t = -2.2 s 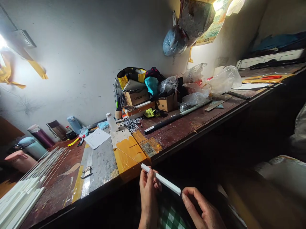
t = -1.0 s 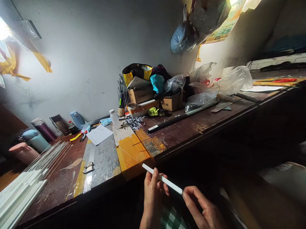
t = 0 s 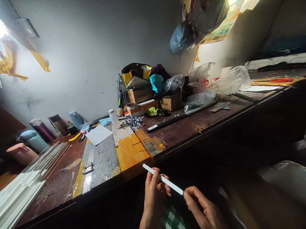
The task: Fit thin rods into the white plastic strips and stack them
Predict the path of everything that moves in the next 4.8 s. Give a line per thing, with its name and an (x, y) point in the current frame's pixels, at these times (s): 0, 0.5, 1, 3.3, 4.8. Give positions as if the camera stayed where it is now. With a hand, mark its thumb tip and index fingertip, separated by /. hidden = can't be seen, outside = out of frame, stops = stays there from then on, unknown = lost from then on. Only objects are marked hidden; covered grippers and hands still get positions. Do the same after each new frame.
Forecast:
left hand: (157, 168)/(160, 172) (157, 168)/(157, 173) (157, 167)/(158, 173) (155, 170)/(158, 175) (161, 170)/(161, 179)
right hand: (183, 193)/(185, 204) (183, 194)/(183, 199) stops

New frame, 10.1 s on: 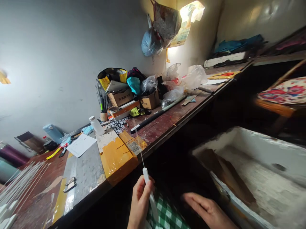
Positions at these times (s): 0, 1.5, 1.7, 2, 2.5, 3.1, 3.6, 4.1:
white plastic strip with thin rod: (151, 194) (158, 192) (149, 198) (138, 196) (155, 190) (154, 184) (150, 184) (144, 177)
left hand: (151, 180)/(154, 187) (170, 214)/(173, 217) (144, 201)/(143, 188) (135, 184)/(139, 177) (153, 169)/(161, 178) (156, 170)/(158, 178) (151, 170)/(152, 177) (135, 168)/(136, 168)
right hand: (186, 193)/(179, 197) (182, 163)/(180, 166) (183, 175)/(181, 176) (171, 194)/(167, 205) (150, 147)/(149, 151) (147, 128)/(148, 132) (140, 121)/(141, 125) (173, 201)/(173, 201)

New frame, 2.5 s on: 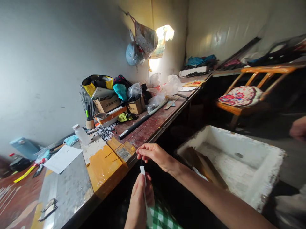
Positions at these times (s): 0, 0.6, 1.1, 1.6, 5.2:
white plastic strip with thin rod: (145, 193) (144, 188) (141, 188) (135, 183) (127, 182)
left hand: (142, 173)/(150, 180) (145, 173)/(148, 181) (141, 173)/(142, 181) (126, 174)/(127, 174) (117, 168)/(122, 164)
right hand: (138, 151)/(138, 154) (135, 132)/(136, 136) (128, 126)/(130, 130) (163, 201)/(163, 201) unknown

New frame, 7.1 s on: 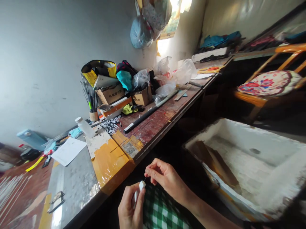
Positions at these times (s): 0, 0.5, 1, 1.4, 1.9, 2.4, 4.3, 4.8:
white plastic strip with thin rod: (141, 193) (124, 204) (108, 215) (103, 228) (94, 222) hidden (127, 218) (134, 224)
right hand: (146, 168)/(148, 173) (132, 149)/(130, 151) (129, 148)/(125, 152) (121, 191)/(115, 200) (122, 188)/(121, 191) (125, 149)/(118, 148) (129, 176)/(131, 182) (133, 172)/(138, 178)

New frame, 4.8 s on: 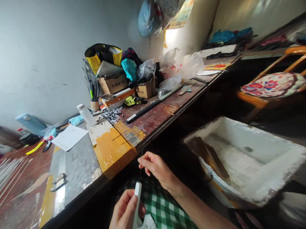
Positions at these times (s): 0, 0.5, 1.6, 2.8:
white plastic strip with thin rod: (137, 202) hidden outside outside
crumpled white tissue: (148, 223) (148, 223) hidden outside
right hand: (138, 158)/(141, 163) (86, 188)/(80, 193) (65, 199)/(49, 203) outside/(136, 225)

